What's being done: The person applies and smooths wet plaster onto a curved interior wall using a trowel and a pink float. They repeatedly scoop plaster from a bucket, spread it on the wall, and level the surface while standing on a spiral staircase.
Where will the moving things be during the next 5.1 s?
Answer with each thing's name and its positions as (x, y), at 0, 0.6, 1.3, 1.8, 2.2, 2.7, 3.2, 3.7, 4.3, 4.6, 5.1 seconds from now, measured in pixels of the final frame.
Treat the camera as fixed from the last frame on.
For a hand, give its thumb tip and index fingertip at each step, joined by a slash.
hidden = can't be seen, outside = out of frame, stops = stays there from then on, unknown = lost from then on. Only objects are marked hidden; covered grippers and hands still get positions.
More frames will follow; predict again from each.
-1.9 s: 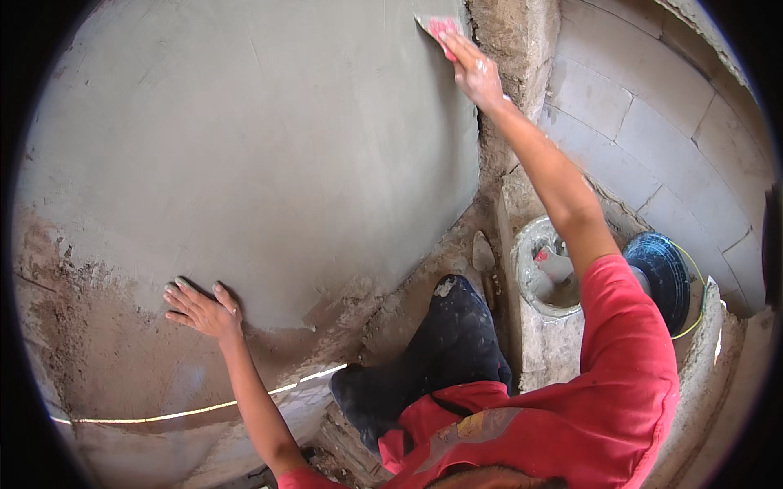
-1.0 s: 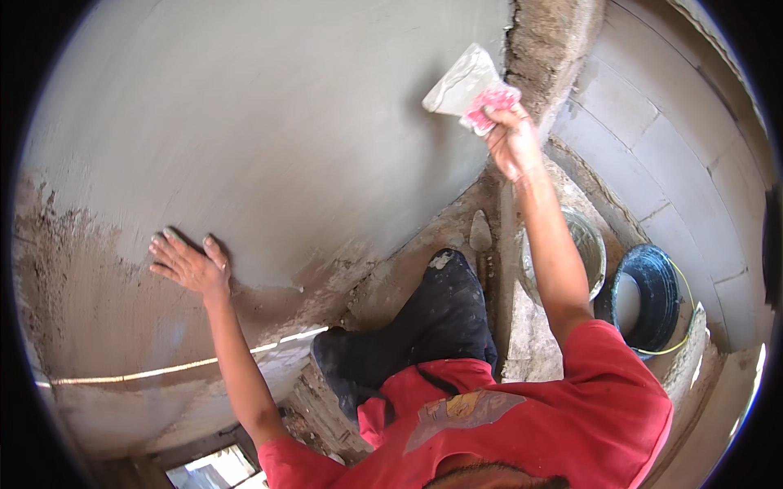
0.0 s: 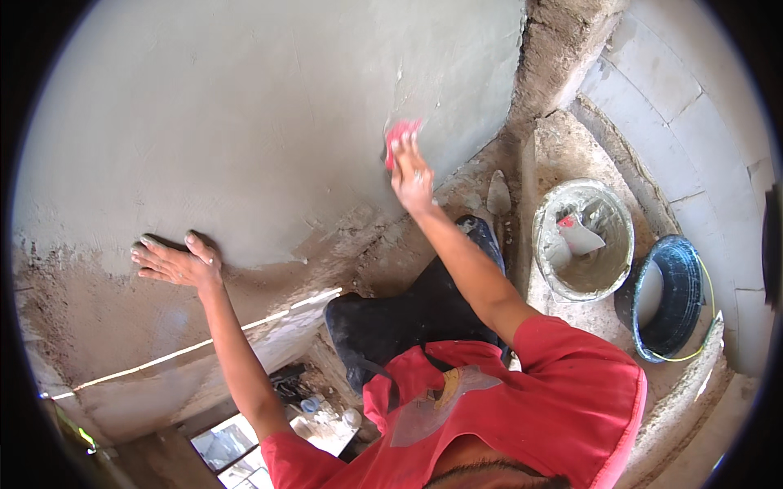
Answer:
pink plastic plaster scraper: (401, 138) (428, 100) (474, 42) (416, 123) (408, 13) outside (384, 103) (442, 41) (413, 132) (330, 215) (323, 205)
left hand: (189, 234)/(141, 239) (190, 234)/(144, 239) (190, 238)/(143, 238) (314, 145)/(329, 108) (315, 145)/(326, 106) (317, 147)/(329, 108) (315, 147)/(329, 107) (313, 145)/(328, 107) (312, 149)/(330, 112) (312, 148)/(332, 111) (322, 153)/(338, 111)
right hand: (402, 160)/(395, 140) outside (482, 88)/(480, 54) (420, 148)/(415, 121) (418, 71)/(411, 34) (417, 42)/outside (401, 144)/(379, 113) (445, 83)/(440, 52) (414, 158)/(421, 128) (327, 241)/(328, 214) (324, 237)/(321, 211)

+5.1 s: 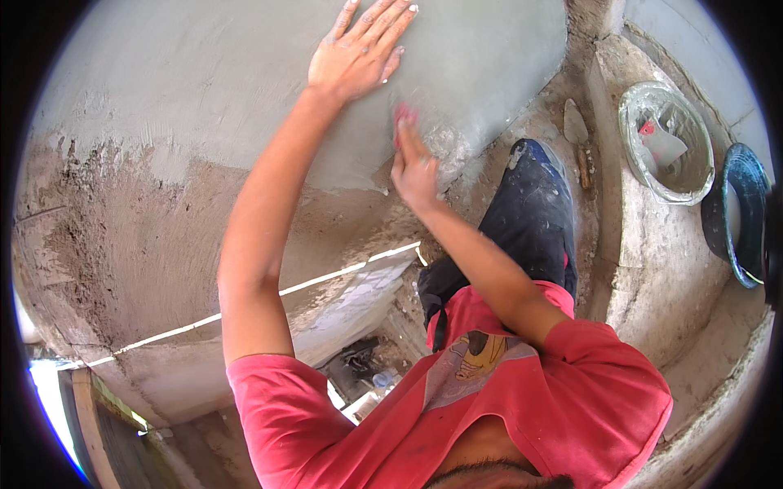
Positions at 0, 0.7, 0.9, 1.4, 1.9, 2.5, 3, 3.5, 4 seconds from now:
pink plastic plaster scraper: (404, 120) (474, 39) outside (323, 92) (322, 146) (329, 146) (338, 135) (303, 144) (196, 102)
left hand: (402, 48)/(412, 8) (361, 113)/(344, 71) (251, 125)/(204, 114) (218, 151)/(172, 154) (209, 160)/(171, 161) (219, 161)/(181, 161) (238, 167)/(203, 165) stops
right hand: (406, 155)/(403, 124) (481, 68)/(474, 49) (379, 26)/(340, 3) (367, 115)/(326, 102) (347, 158)/(315, 150) (358, 150)/(329, 143) (368, 149)/(340, 141) (336, 156)/(304, 148) (243, 116)/(209, 114)

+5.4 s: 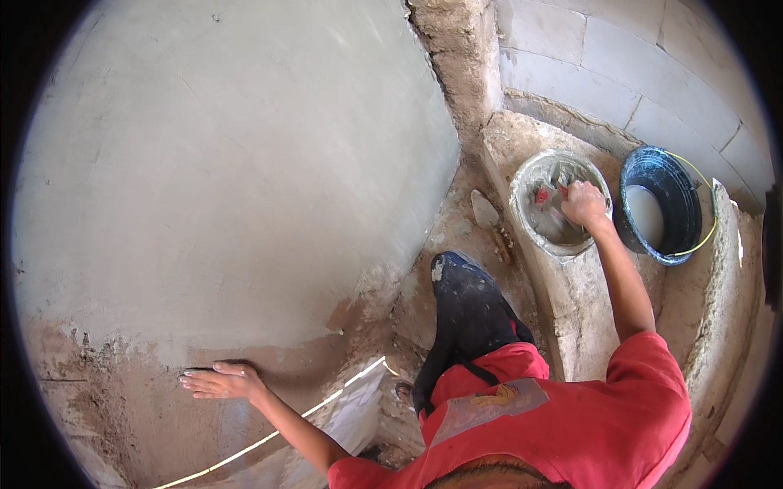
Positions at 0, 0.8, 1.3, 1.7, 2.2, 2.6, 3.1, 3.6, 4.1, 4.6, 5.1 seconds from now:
pink plastic plaster scraper: (563, 192) (564, 214) (564, 214) (555, 212) (559, 203) (556, 199) (561, 188) (553, 188) (380, 325) (386, 351) (372, 313)
left hand: (213, 365)/(185, 373) (214, 366)/(186, 375) (211, 366)/(183, 376) (212, 365)/(184, 374) (215, 362)/(185, 375) (215, 363)/(185, 374) (214, 363)/(185, 375) (213, 363)/(184, 376) (229, 358)/(193, 359) (279, 374)/(249, 355) (283, 358)/(262, 346)
right hand: (567, 196)/(572, 196) (574, 193)/(578, 195) (561, 200)/(562, 200) (554, 203)/(556, 202) (561, 191)/(555, 188) (562, 190)/(558, 184) (572, 185)/(568, 179) (566, 198)/(562, 179) (392, 334)/(393, 318) (388, 355)/(391, 345) (366, 330)/(369, 318)

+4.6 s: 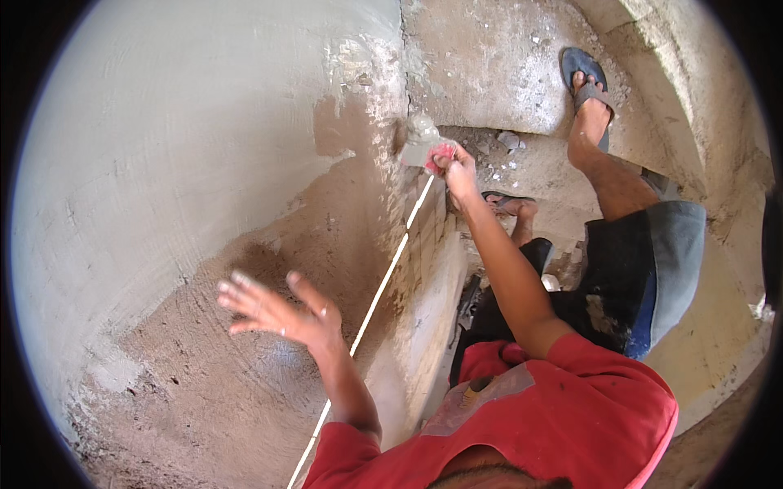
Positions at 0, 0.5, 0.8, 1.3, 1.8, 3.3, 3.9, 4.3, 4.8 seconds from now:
pink plastic plaster scraper: (429, 153) (385, 114) (359, 150) (389, 114) (308, 137) (367, 106) (400, 107) (347, 131) (306, 94)
left hand: (283, 274)/(228, 277) (286, 244)/(243, 249) (286, 243)/(243, 248) (287, 243)/(250, 241) (324, 232)/(300, 208) (353, 233)/(348, 199) (350, 236)/(346, 203) stops
right hand: (436, 158)/(432, 142) (389, 140)/(385, 123) (380, 182)/(375, 164) (389, 118)/(387, 115) (303, 168)/(301, 135) (367, 117)/(367, 110) (393, 135)/(392, 121) (344, 150)/(345, 138) (307, 139)/(303, 118)

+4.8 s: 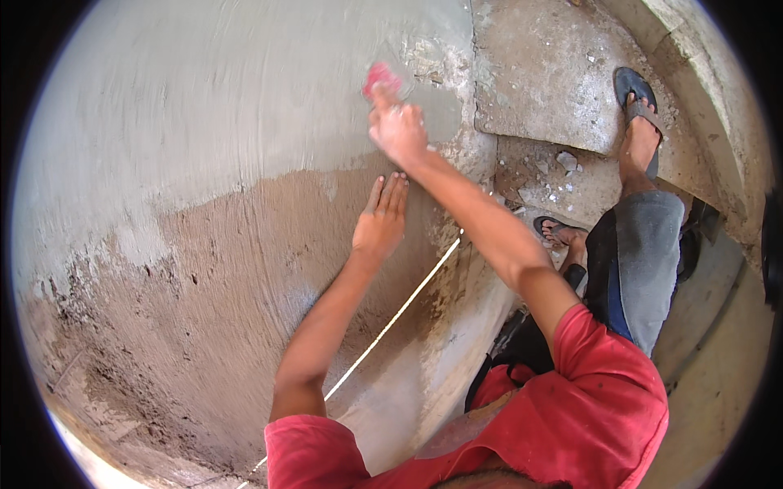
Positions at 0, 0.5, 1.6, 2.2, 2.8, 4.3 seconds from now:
pink plastic plaster scraper: (383, 77) (395, 35) (424, 23) (389, 159) (466, 151) (462, 130)
left hand: (399, 215)/(402, 185) (400, 215)/(404, 184) (402, 215)/(404, 184) (398, 229)/(398, 202) (404, 223)/(405, 195) (404, 239)/(402, 214)
right hand: (378, 115)/(378, 98) (411, 64)/(407, 43) (424, 45)/(421, 28) (396, 189)/(391, 160) (473, 154)/(469, 149) (450, 155)/(450, 142)

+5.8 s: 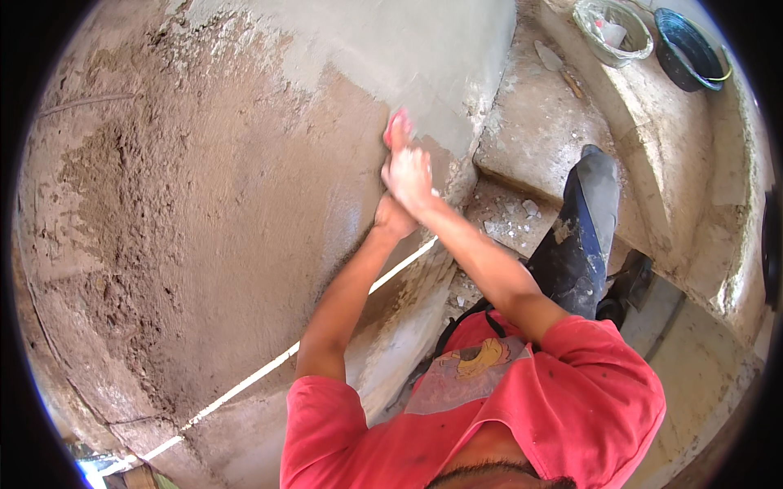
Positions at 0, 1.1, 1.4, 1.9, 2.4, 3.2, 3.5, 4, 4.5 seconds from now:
pink plastic plaster scraper: (399, 125) (424, 89) (323, 33) (478, 30) (478, 126) outside (379, 4) (418, 83) hidden
left hand: (421, 205)/(417, 185) (419, 203)/(418, 176) (422, 200)/(421, 175) (418, 194)/(416, 169) (413, 188)/(413, 158) (422, 185)/(422, 147) (420, 187)/(420, 148) (420, 174)/(420, 148) (422, 181)/(421, 147)
right hand: (403, 163)/(404, 118) (425, 82)/(420, 88) outside/(323, 8) (482, 29)/(475, 40) (471, 135)/(476, 138) outside unknown

